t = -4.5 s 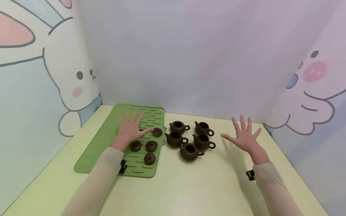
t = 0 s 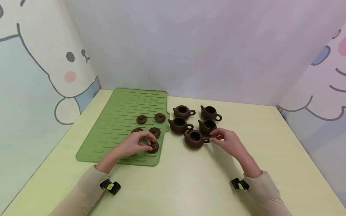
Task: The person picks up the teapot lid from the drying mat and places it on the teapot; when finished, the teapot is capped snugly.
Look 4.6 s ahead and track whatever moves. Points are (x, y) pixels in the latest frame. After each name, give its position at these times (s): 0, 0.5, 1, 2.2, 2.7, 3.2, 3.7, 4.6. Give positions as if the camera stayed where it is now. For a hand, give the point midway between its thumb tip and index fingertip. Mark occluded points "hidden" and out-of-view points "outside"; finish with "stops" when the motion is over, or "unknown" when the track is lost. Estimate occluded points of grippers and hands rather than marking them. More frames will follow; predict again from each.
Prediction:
round brown clay teapot lid: (153, 147) (153, 147) (153, 146) (165, 140) (170, 137) (176, 136) (184, 136) (195, 138)
left hand: (153, 146) (152, 147) (153, 148) (165, 139) (170, 137) (176, 135) (184, 135) (195, 136)
right hand: (212, 138) (206, 140) stops

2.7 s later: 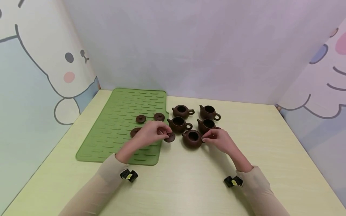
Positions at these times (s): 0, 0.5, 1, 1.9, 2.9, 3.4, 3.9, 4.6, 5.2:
round brown clay teapot lid: (169, 137) (175, 135) (183, 135) (193, 138) stops
left hand: (169, 136) (175, 134) (183, 134) (194, 135) (195, 136) (191, 134) (183, 131) (172, 130) (164, 130)
right hand: (204, 140) (204, 140) (204, 141) (203, 141) (203, 140) (205, 139) (208, 137) (211, 133) (216, 130)

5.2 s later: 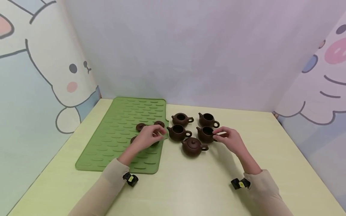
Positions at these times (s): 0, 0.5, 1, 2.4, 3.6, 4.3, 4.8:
round brown clay teapot lid: (154, 142) (154, 142) (154, 142) (153, 141) (168, 133) (185, 129) (197, 130)
left hand: (164, 137) (159, 135) (156, 136) (153, 140) (168, 131) (186, 128) (198, 128)

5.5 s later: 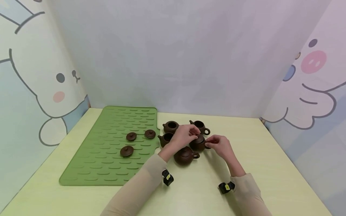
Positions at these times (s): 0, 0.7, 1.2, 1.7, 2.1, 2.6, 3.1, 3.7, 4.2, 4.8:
round brown clay teapot lid: (126, 151) (126, 151) (126, 151) (126, 151) (126, 151) (126, 151) (126, 151) (126, 151) (130, 149) (145, 141)
left hand: (199, 137) (202, 137) (198, 136) (174, 130) (151, 132) (134, 138) (127, 146) (126, 148) (129, 147) (143, 140)
right hand: (207, 144) (207, 144) (210, 135) (197, 133) (188, 134) (180, 137) (177, 141) stops

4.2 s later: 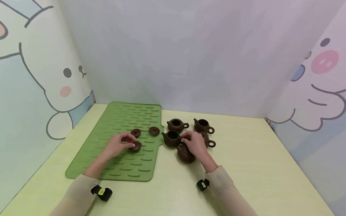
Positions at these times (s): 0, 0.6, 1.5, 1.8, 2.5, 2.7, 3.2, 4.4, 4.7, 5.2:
round brown clay teapot lid: (135, 146) (149, 139) (169, 133) (172, 134) stops
round brown clay teapot lid: (154, 131) (154, 131) (154, 131) (154, 131) (154, 131) (154, 131) (154, 131) (155, 131) (155, 128) (170, 118)
left hand: (134, 144) (148, 137) (169, 132) (172, 133) (167, 128) (160, 126) (156, 126) (155, 130) (155, 126) (169, 116)
right hand: (181, 139) (180, 139) (179, 139) (180, 139) (183, 134) (189, 128) (207, 120) (211, 128) stops

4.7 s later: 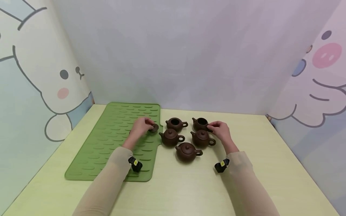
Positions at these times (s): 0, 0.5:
round brown clay teapot lid: (154, 128) (167, 117)
left hand: (153, 126) (166, 116)

